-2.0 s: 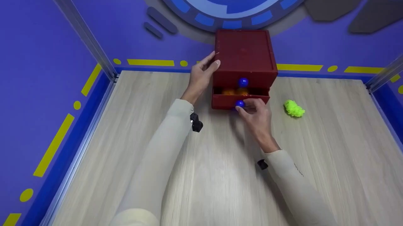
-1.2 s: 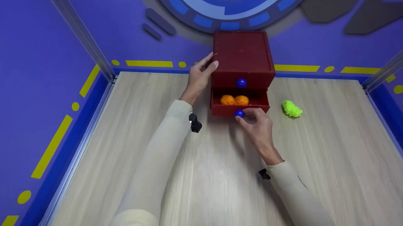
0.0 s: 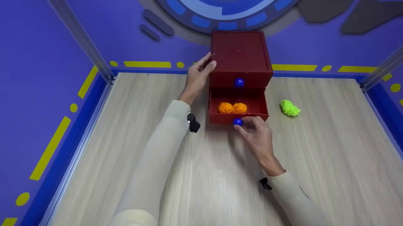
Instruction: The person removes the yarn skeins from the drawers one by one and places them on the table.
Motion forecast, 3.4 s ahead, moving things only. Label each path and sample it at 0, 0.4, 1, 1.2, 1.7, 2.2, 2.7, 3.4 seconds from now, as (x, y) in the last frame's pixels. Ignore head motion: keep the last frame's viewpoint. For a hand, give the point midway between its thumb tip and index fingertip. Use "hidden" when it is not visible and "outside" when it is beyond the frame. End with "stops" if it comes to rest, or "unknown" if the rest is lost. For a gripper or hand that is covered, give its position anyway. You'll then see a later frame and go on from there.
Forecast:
right hand: (240, 127) (243, 125) (249, 107) (247, 105) (243, 107) stops

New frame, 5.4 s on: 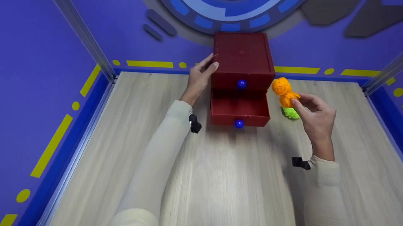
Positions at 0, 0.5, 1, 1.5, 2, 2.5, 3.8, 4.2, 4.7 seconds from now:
orange yarn skein: (285, 92) (292, 93) (291, 95) (283, 100) (279, 103) (275, 108) (274, 110) stops
right hand: (295, 100) (301, 101) (298, 102) (289, 105) (286, 108) (283, 112) (281, 114) (283, 110) (281, 108)

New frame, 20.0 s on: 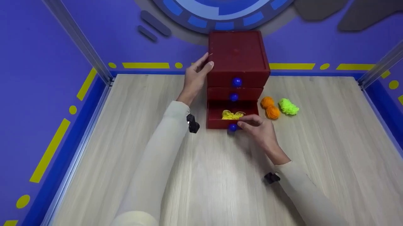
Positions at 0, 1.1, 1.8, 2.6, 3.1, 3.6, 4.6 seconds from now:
yellow yarn skein: (233, 116) (232, 115) (231, 114) (231, 114) (231, 113) (234, 111) (241, 108)
right hand: (241, 124) (238, 115) (236, 119) (237, 118) (237, 116) (239, 115) (246, 111)

